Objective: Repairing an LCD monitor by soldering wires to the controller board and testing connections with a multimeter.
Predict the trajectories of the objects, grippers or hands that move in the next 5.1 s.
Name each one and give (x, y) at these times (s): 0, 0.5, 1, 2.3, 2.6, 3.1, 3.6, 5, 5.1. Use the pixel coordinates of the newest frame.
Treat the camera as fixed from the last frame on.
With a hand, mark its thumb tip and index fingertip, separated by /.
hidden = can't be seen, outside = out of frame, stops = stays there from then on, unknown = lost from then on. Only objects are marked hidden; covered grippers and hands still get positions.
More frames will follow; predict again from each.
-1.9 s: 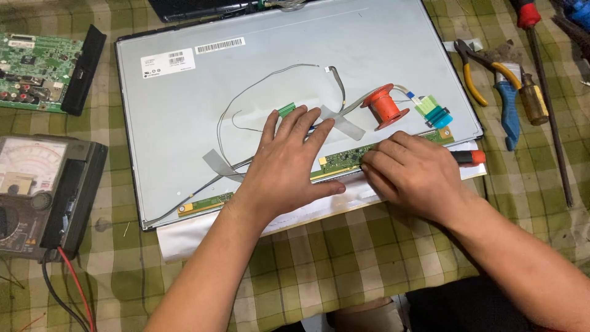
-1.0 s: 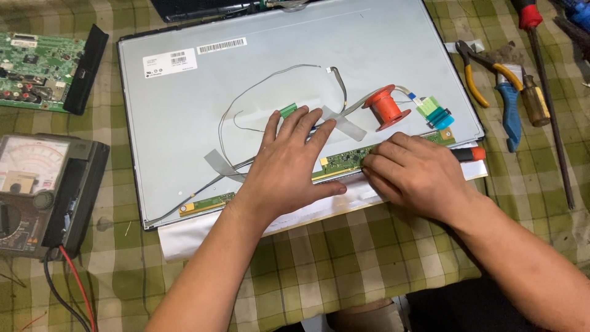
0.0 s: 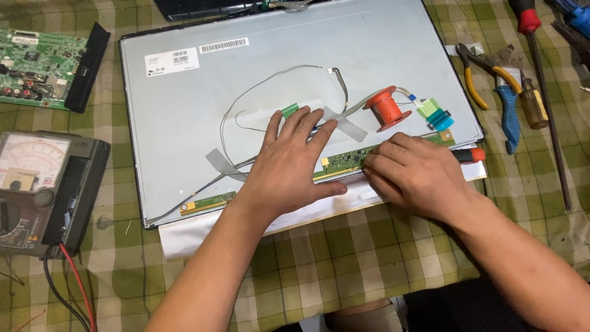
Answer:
orange and black utility knife: (465, 156) (465, 157) (466, 157) (466, 156) (465, 155) (465, 157) (465, 158) (465, 168) (463, 163)

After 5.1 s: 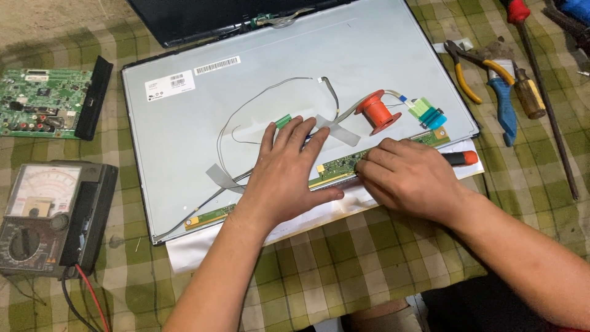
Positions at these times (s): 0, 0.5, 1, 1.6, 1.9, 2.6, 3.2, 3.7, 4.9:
orange and black utility knife: (455, 160) (456, 159) (455, 157) (457, 155) (459, 159) (460, 153) (464, 155) (460, 155) (558, 126)
left hand: (345, 195)/(326, 131) (345, 194)/(326, 131) (345, 194)/(327, 131) (344, 195)/(327, 130) (345, 194)/(328, 130) (345, 193)/(328, 131) (345, 194)/(328, 130) (344, 194)/(328, 131) (337, 167)/(318, 113)
right hand: (360, 174)/(363, 172) (361, 175)/(363, 171) (360, 175)/(364, 173) (362, 175)/(365, 172) (362, 172)/(366, 170) (365, 174)/(371, 172) (364, 170)/(370, 168) (362, 171)/(370, 169) (519, 58)/(514, 64)

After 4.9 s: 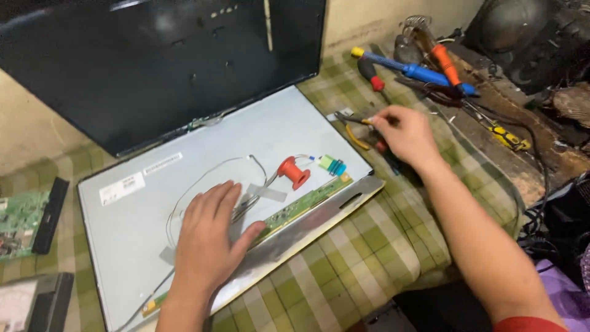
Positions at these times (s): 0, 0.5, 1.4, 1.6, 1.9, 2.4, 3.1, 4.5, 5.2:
red solder spool: (293, 172) (293, 172) (293, 172) (291, 170) (291, 187) (250, 241) (263, 243) stops
orange soldering iron: (441, 55) (446, 52) (528, 11) (475, 57) (425, 61) (336, 147) (351, 177) (346, 182) (346, 182)
left hand: (262, 225)/(239, 187) (255, 219)/(240, 193) (289, 158)/(271, 149) (307, 167)/(290, 172) (305, 192)/(286, 166) (255, 231)/(251, 234) (263, 233)/(260, 232) (265, 238)/(262, 238) (264, 236)/(261, 238)
right hand: (375, 119)/(376, 122) (485, 67)/(456, 71) (502, 40)/(530, 7) (469, 59)/(472, 57) (440, 73)/(421, 59) (355, 132)/(348, 138) (371, 160)/(364, 168) (365, 167)/(357, 171) (363, 167)/(357, 171)

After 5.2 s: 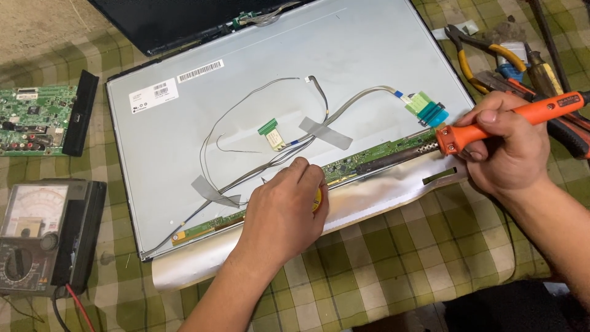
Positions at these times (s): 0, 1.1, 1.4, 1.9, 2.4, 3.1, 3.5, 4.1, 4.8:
red solder spool: (318, 198) (318, 197) (288, 181) (168, 145) (184, 146) stops
orange soldering iron: (456, 139) (457, 139) (551, 91) outside outside outside outside outside outside
left hand: (317, 188)/(314, 189) (318, 187)/(315, 187) (296, 169)/(291, 172) (188, 133)/(153, 119) (197, 128)/(118, 103) (216, 137)/(147, 100) (234, 142)/(167, 105) (313, 211)/(284, 121) (285, 152)/(287, 139)
right hand: (485, 120)/(470, 125) (487, 119)/(470, 125) (574, 78)/(542, 89) outside outside outside outside outside (294, 155)/(297, 142)

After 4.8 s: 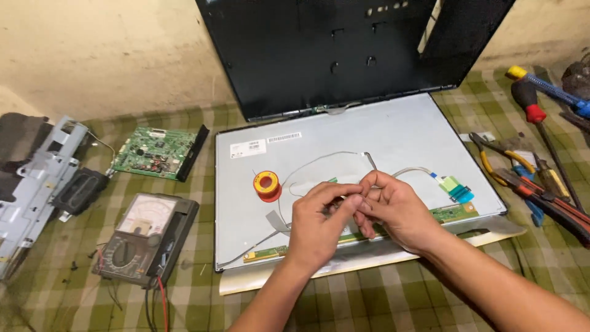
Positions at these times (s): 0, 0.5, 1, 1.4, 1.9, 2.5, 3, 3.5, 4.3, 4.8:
yellow-handled cutting pliers: (496, 155) (496, 155) (496, 155) (496, 155) (496, 155) (496, 155) (487, 153) (479, 121) (402, 167) (421, 154)
short thin wire piece: (361, 193) (355, 192) (355, 200) (363, 198) (361, 197) (373, 192) hidden hidden (383, 177) (398, 168)
left hand: (356, 197)/(359, 188) (342, 186)/(343, 188) (348, 193)/(349, 191) (355, 195)/(354, 198) (350, 191)/(358, 193) (357, 202)/(361, 205) (333, 183)/(339, 182) (362, 162)/(361, 159) (378, 176)/(378, 170) (395, 197)/(400, 167)
right hand: (355, 203)/(357, 194) (371, 208)/(365, 194) (368, 202)/(359, 203) (370, 197)/(371, 197) (374, 196)/(364, 190) (398, 167)/(394, 172) (495, 149)/(498, 148) (497, 110)/(489, 120) (390, 174)/(391, 173) (412, 159)/(409, 158)

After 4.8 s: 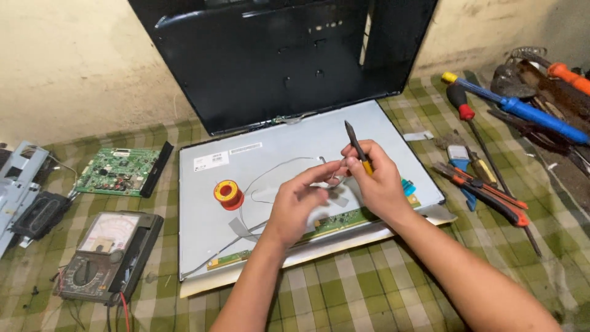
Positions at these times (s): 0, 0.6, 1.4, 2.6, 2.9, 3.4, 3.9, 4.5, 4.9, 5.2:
yellow-handled cutting pliers: (360, 153) (333, 174) (329, 180) (340, 170) (482, 120) (347, 163) (341, 161) (320, 169) (315, 172) (310, 172)
short thin wire piece: (339, 166) (297, 158) (303, 165) (325, 180) (327, 178) (330, 173) (326, 175) (292, 160) (283, 150) (288, 150)
left hand: (333, 192)/(339, 165) (294, 166)/(299, 165) (304, 172)/(307, 172) (323, 174)/(334, 186) (305, 183)/(312, 171) (330, 183)/(328, 173) (320, 180)/(324, 184) (282, 165)/(288, 157) (282, 163)/(286, 156) (287, 163)/(290, 153)
right hand: (353, 157)/(351, 157) (329, 179)/(324, 177) (323, 184)/(327, 185) (331, 179)/(334, 179) (514, 105)/(491, 111) (339, 173)/(337, 173) (334, 166)/(331, 165) (315, 174)/(312, 173) (311, 179)/(306, 171) (310, 181)/(304, 172)

